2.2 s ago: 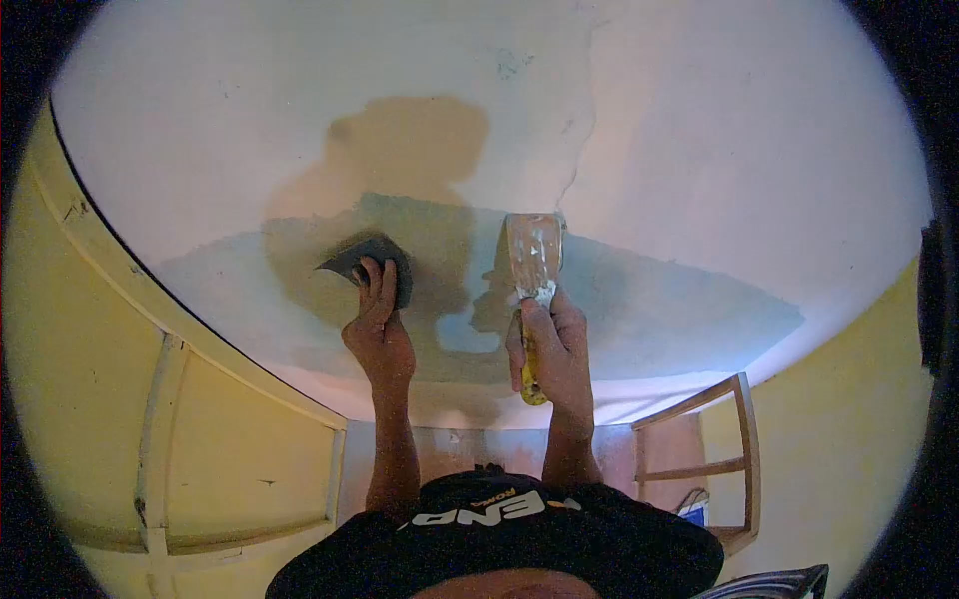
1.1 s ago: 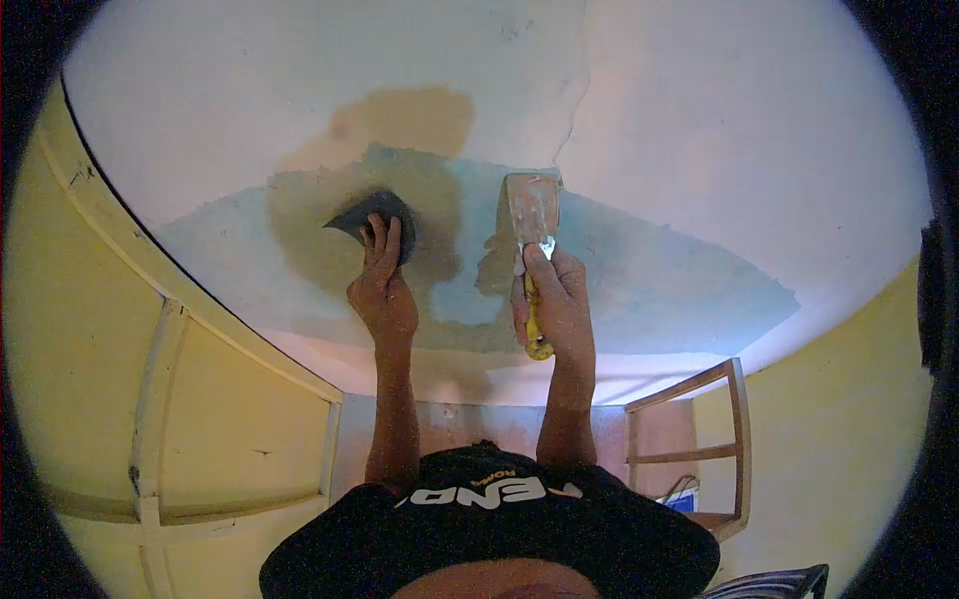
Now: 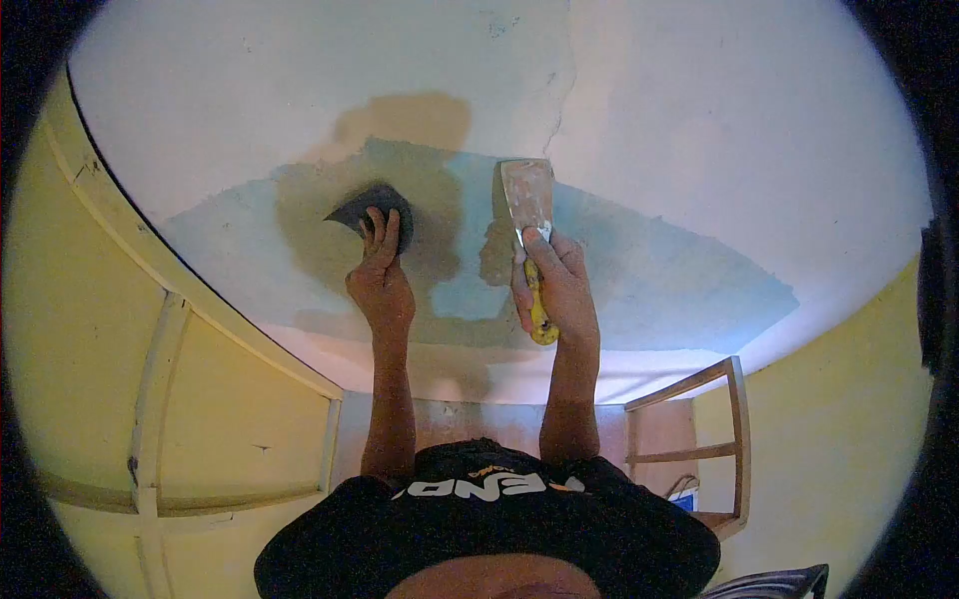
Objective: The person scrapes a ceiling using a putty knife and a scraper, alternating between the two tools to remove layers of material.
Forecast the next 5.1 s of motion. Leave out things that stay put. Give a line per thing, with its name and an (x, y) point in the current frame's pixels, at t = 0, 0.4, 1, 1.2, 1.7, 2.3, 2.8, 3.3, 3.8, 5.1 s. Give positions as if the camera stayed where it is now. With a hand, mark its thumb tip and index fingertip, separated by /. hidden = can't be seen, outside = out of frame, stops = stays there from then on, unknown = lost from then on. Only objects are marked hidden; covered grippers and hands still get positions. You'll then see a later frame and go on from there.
putty knife with yellow handle: (532, 225) (532, 218) (533, 223) (535, 224) (533, 221) (524, 226) (513, 230) (501, 232) (486, 229) (509, 221)
right hand: (530, 227)/(517, 257) (533, 221)/(516, 250) (538, 222)/(518, 256) (538, 225)/(514, 251) (536, 223)/(520, 255) (518, 229)/(502, 259) (510, 232)/(494, 266) (493, 234)/(479, 265) (483, 230)/(470, 256) (504, 219)/(485, 252)

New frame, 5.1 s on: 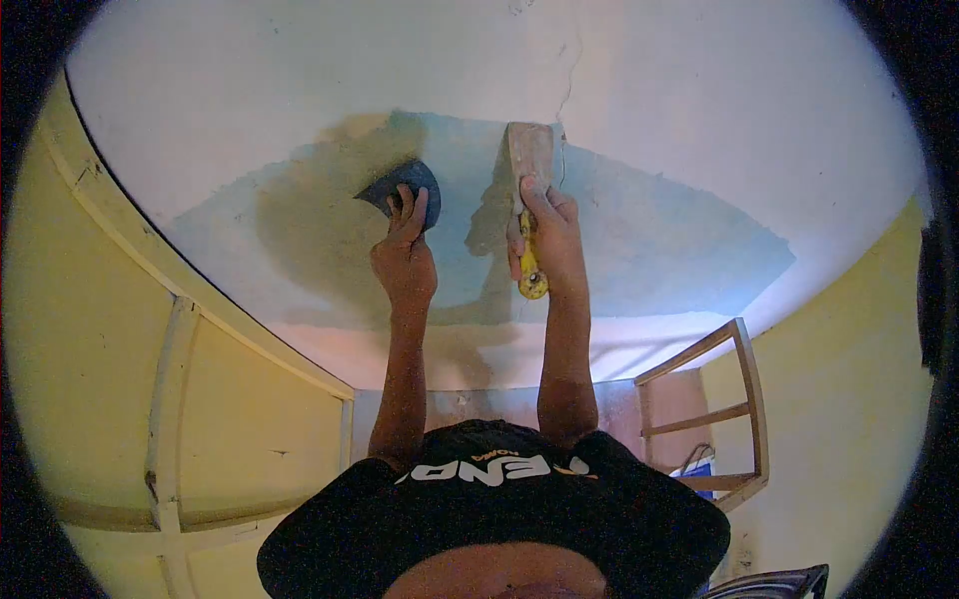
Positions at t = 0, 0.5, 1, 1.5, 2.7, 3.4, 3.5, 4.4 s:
putty knife with yellow handle: (530, 178) (538, 176) (539, 170) (539, 170) (543, 166) (564, 323) (567, 334) (579, 327)
dark flexible scraper sheet: (403, 189) (404, 188) (403, 192) (407, 191) (414, 195) (435, 130) (414, 132) (506, 156)
left hand: (416, 225)/(420, 188) (416, 225)/(423, 188) (415, 225)/(424, 191) (416, 232)/(426, 190) (430, 225)/(433, 190) (469, 171)/(452, 134) (453, 162)/(422, 134) (507, 199)/(515, 147)
right hand: (526, 177)/(510, 210) (533, 171)/(517, 211) (535, 169)/(523, 205) (534, 171)/(520, 202) (538, 165)/(526, 201) (572, 318)/(557, 347) (580, 324)/(563, 356) (585, 336)/(581, 347)

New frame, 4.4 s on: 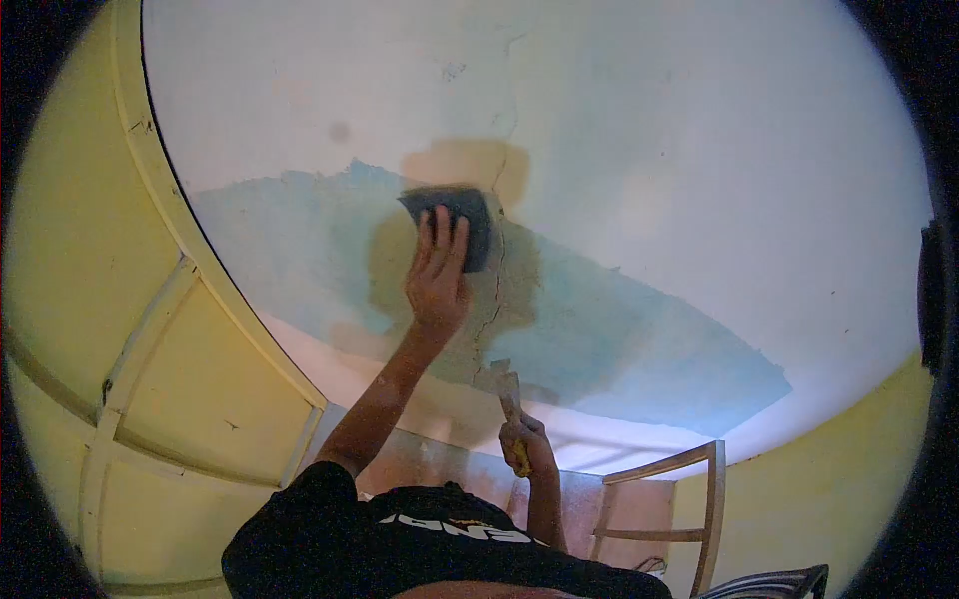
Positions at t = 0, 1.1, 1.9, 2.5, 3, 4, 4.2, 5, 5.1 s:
putty knife with yellow handle: (511, 409) (493, 413) (497, 400) (495, 403) (513, 405) (498, 281) (475, 259) (501, 288) (496, 295)
dark flexible scraper sheet: (450, 222) (253, 189) (379, 182) (436, 239) (280, 232) (393, 239) (352, 208) (324, 273) (324, 292)
left hand: (446, 263)/(455, 214) (274, 215)/(263, 192) (399, 224)/(389, 176) (430, 266)/(441, 237) (299, 257)/(283, 229) (392, 276)/(399, 235) (371, 248)/(361, 202) (336, 301)/(328, 280) (336, 322)/(329, 305)
right hand: (513, 419)/(508, 428) (493, 410)/(486, 406) (495, 400)/(489, 395) (492, 403)/(490, 391) (511, 404)/(508, 394) (470, 285)/(494, 267) (458, 278)/(475, 256) (471, 317)/(503, 287) (466, 324)/(502, 292)

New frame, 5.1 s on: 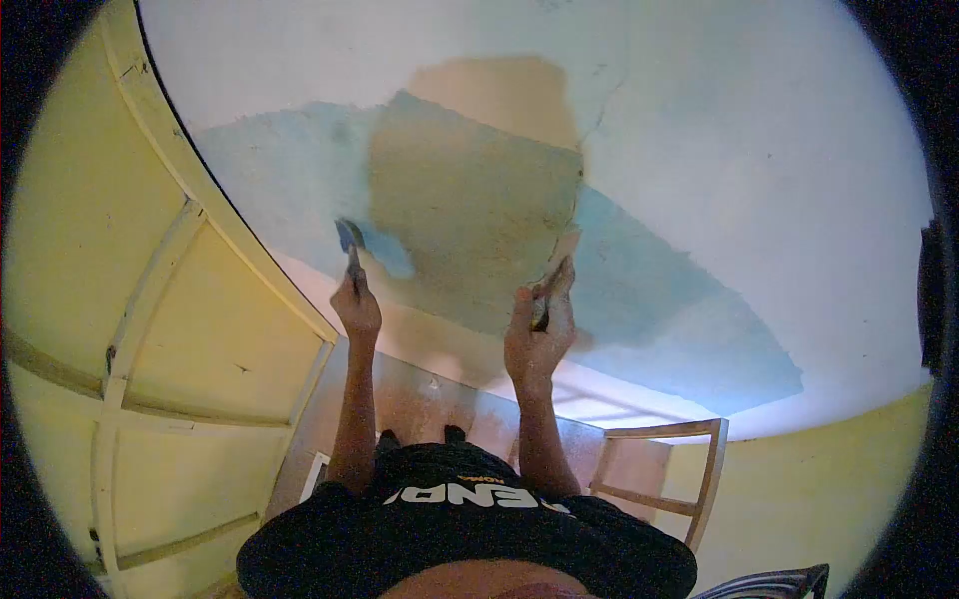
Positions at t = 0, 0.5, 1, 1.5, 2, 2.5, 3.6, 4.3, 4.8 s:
putty knife with yellow handle: (556, 261) (546, 211) (532, 196) (547, 186) (555, 184) (554, 182) (557, 196) (547, 188) (538, 183)
dark flexible scraper sheet: (349, 237) (348, 287) (330, 293) (346, 273) (362, 277) (357, 275) (361, 283) (374, 284) (363, 286)
left hand: (362, 270)/(355, 251) (341, 309)/(346, 296) (323, 313)/(326, 301) (335, 297)/(341, 283) (354, 297)/(361, 285) (350, 295)/(355, 279) (350, 304)/(356, 291) (363, 304)/(369, 294) (352, 311)/(359, 299)
right hand: (520, 289)/(562, 258) (517, 244)/(562, 203) (498, 217)/(547, 178) (518, 219)/(552, 171) (523, 211)/(563, 172) (522, 213)/(561, 170) (532, 227)/(565, 176) (528, 224)/(556, 177) (513, 225)/(541, 178)

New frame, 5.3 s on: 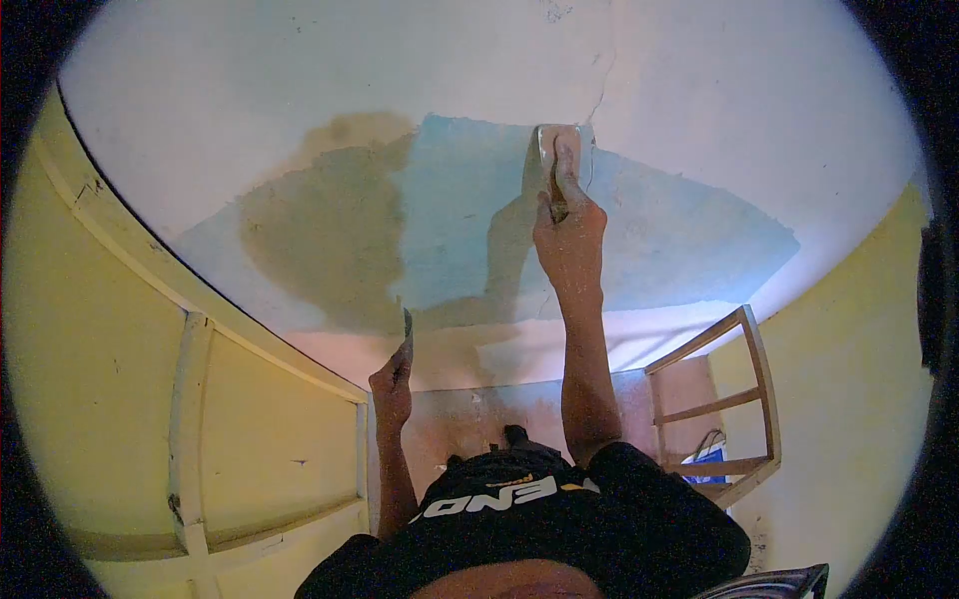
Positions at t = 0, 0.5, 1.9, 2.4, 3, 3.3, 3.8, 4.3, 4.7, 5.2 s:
putty knife with yellow handle: (556, 163) (566, 159) (574, 219) (559, 183) (563, 173) (555, 173) (552, 176) (561, 179) (570, 171) (569, 173)
left hand: (404, 363)/(403, 348) (405, 366)/(405, 351) (425, 362)/(422, 349) (418, 355)/(416, 358) (423, 349)/(419, 339) (423, 347)/(420, 337) (419, 352)/(416, 343) (416, 354)/(414, 343) (418, 348)/(418, 339) (424, 342)/(423, 333)
right hand: (546, 202)/(559, 155) (553, 197)/(568, 154) (580, 209)/(554, 237) (571, 167)/(540, 198) (575, 160)/(541, 197) (569, 163)/(536, 198) (562, 167)/(533, 198) (570, 167)/(549, 197) (581, 155)/(560, 188) (578, 156)/(557, 192)

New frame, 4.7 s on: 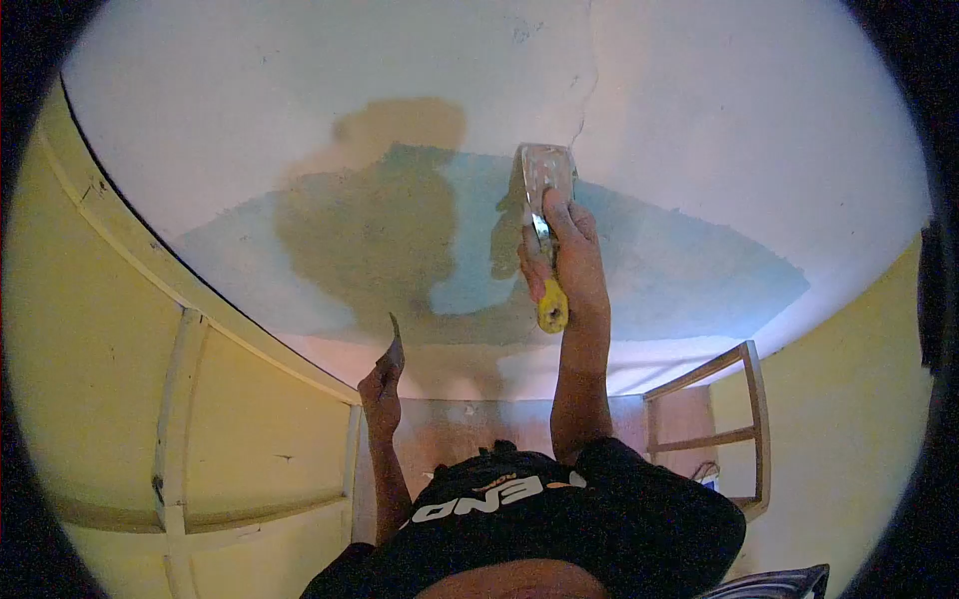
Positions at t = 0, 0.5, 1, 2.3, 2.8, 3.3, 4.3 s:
left hand: (394, 367)/(396, 358) (400, 362)/(401, 353) (400, 360)/(401, 348) (404, 363)/(406, 352) (400, 359)/(401, 352) (408, 352)/(406, 340) (404, 362)/(404, 354)
right hand: (555, 190)/(531, 224) (551, 191)/(528, 229) (552, 192)/(524, 229) (544, 197)/(514, 231) (553, 191)/(517, 226) (552, 190)/(515, 224) (541, 200)/(509, 228)

